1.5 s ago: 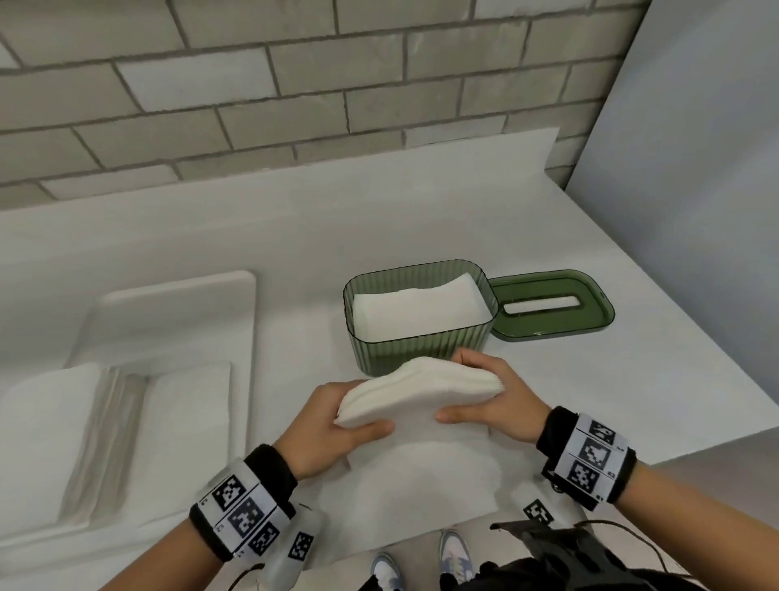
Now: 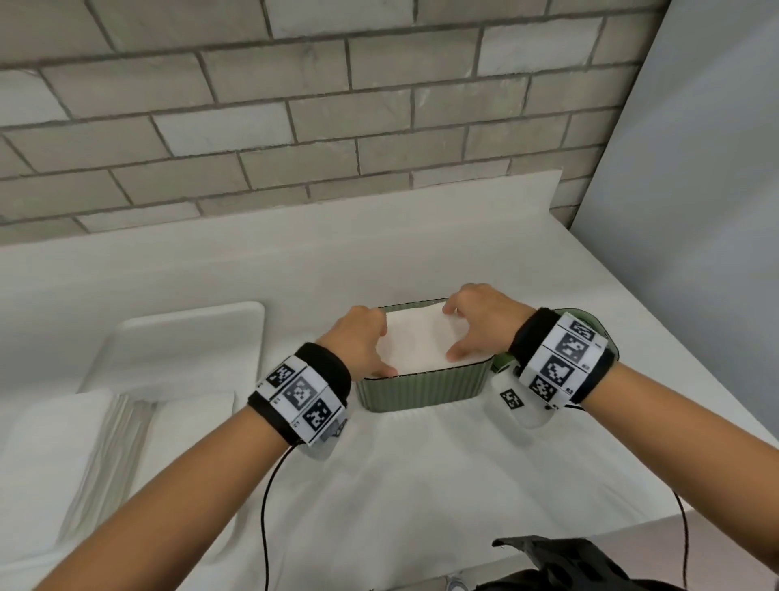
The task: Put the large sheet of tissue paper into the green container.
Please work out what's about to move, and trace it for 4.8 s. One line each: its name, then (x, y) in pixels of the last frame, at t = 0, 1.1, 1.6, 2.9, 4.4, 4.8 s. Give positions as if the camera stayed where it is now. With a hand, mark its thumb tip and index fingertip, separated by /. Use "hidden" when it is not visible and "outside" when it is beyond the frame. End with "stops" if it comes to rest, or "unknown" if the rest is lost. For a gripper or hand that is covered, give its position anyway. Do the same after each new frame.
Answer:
white tissue stack: (180, 436) (119, 493) (77, 482) (420, 305) (421, 317) (420, 311)
left hand: (397, 373)/(383, 334) (161, 556)/(177, 482) (164, 455)/(150, 462) (384, 330)/(400, 299) (401, 354)/(410, 302) (399, 355)/(418, 324)
right hand: (443, 357)/(443, 310) (194, 524)/(191, 493) (181, 468)/(175, 434) (462, 308)/(467, 297) (468, 353)/(434, 316) (456, 343)/(439, 322)

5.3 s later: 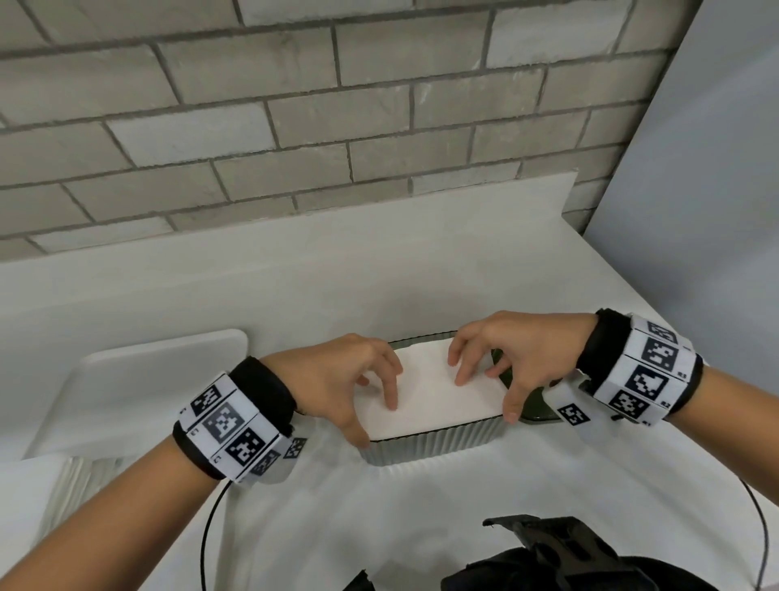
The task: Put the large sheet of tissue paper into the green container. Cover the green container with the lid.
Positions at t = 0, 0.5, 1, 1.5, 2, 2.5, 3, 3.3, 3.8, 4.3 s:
green slotted lid: (536, 400) (536, 400) (536, 400) (536, 400) (569, 377) (610, 314) (573, 302) (548, 289) (451, 363) (454, 363)
white tissue stack: (430, 389) (426, 386) (431, 388) (438, 384) (437, 384) (438, 385) (437, 385) (438, 385) (400, 417) (399, 416)
left hand: (373, 444)/(397, 411) (365, 397)/(362, 400) (406, 405)/(384, 391) (409, 383)/(379, 386) (401, 385)/(382, 391) (403, 378)/(367, 382) (401, 375)/(370, 383) (402, 370)/(367, 377) (396, 372)/(370, 384) (390, 374)/(388, 380)
right hand: (499, 424)/(455, 387) (475, 413)/(461, 387) (463, 383)/(484, 389) (529, 329)/(526, 305) (581, 427)/(543, 337) (594, 323)/(572, 287) (590, 300)/(550, 296) (554, 291)/(560, 265) (438, 417)/(448, 383) (457, 427)/(466, 376)

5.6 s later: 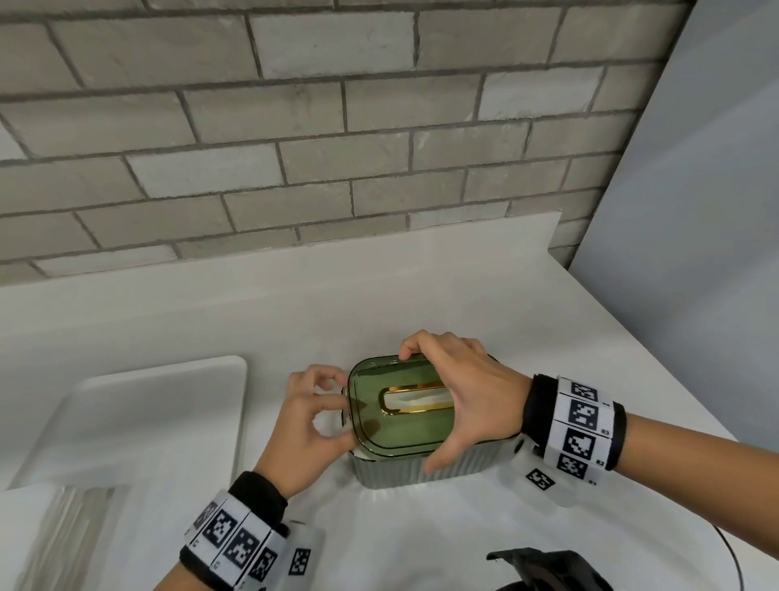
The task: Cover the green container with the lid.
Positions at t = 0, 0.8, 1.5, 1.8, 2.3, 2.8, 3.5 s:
green ribbed container: (428, 442) (428, 442) (428, 442) (428, 442) (428, 442) (428, 442) (387, 318)
green slotted lid: (420, 403) (415, 407) (429, 415) (429, 415) (429, 415) (429, 415) (386, 294)
white tissue stack: (419, 398) (419, 398) (432, 392) (429, 393) (428, 390) (426, 389) (383, 276)
left hand: (370, 429)/(374, 413) (349, 421)/(346, 381) (409, 397)/(392, 399) (372, 407)/(382, 402) (398, 405)/(381, 402) (372, 466)/(358, 390) (339, 306)/(334, 282)
right hand: (421, 473)/(401, 360) (417, 468)/(392, 364) (463, 394)/(463, 386) (460, 399)/(460, 384) (459, 398)/(459, 386) (506, 406)/(491, 367) (439, 284)/(434, 265)

